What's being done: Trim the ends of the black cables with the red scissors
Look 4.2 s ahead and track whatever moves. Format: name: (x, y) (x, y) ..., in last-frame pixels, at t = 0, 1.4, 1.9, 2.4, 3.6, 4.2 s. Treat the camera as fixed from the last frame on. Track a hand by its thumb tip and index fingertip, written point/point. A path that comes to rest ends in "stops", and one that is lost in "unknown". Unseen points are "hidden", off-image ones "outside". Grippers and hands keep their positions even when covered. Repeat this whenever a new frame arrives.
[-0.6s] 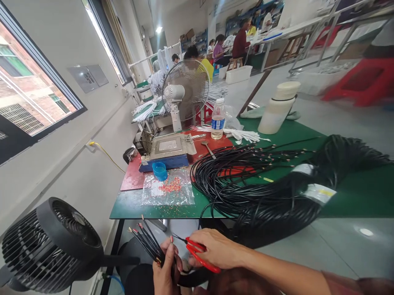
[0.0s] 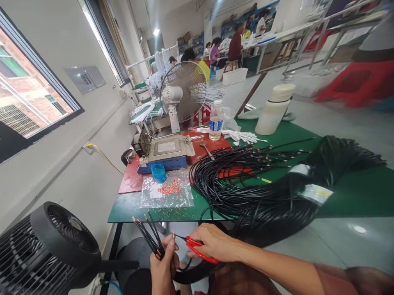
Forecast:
red scissors: (195, 247) (183, 238) (182, 239) (183, 245) (185, 242) (184, 242)
left hand: (173, 239)/(175, 242) (172, 243)/(174, 248) (170, 244)/(175, 253) (170, 245)/(172, 248) stops
right hand: (189, 254)/(206, 252) (170, 237)/(179, 250) (169, 237)/(178, 252) (170, 249)/(180, 256) (171, 237)/(181, 252) (171, 238)/(180, 252)

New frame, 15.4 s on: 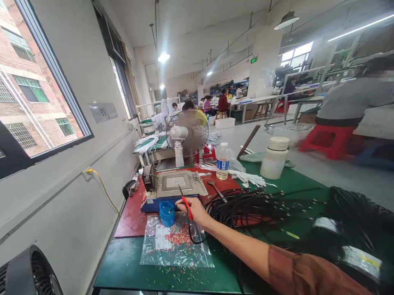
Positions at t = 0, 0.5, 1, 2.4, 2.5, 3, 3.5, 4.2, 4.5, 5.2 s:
red scissors: (186, 203) (275, 184) hidden outside outside outside outside outside outside outside
right hand: (177, 204)/(175, 205) (269, 183)/(274, 190) unknown

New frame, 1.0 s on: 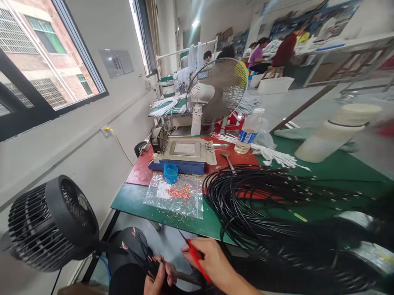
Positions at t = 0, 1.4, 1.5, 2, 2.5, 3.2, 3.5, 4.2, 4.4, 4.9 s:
red scissors: hidden (199, 277) (200, 280) (188, 268) (186, 270) (187, 269) (187, 272) (184, 265) (187, 260) (185, 264)
bunch of black cables: (145, 261) (159, 259) (158, 263) (149, 275) (149, 275) (152, 272) stops
left hand: (164, 260)/(165, 265) (181, 260)/(180, 274) (179, 264)/(179, 276) (173, 281)/(174, 277) (172, 278)/(176, 285) (172, 278)/(176, 293) (171, 276)/(176, 291) (173, 276)/outside (170, 275)/(175, 290) (171, 275)/(174, 288)

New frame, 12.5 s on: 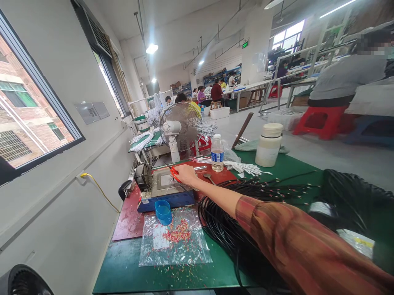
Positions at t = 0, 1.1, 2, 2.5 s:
red scissors: (174, 174) (175, 175) (171, 202) (178, 202)
single black cable: hidden hidden (189, 240) (197, 252)
right hand: (172, 172)/(176, 175) (175, 175)/(177, 176) (169, 203)/(172, 204) (175, 202)/(177, 204)

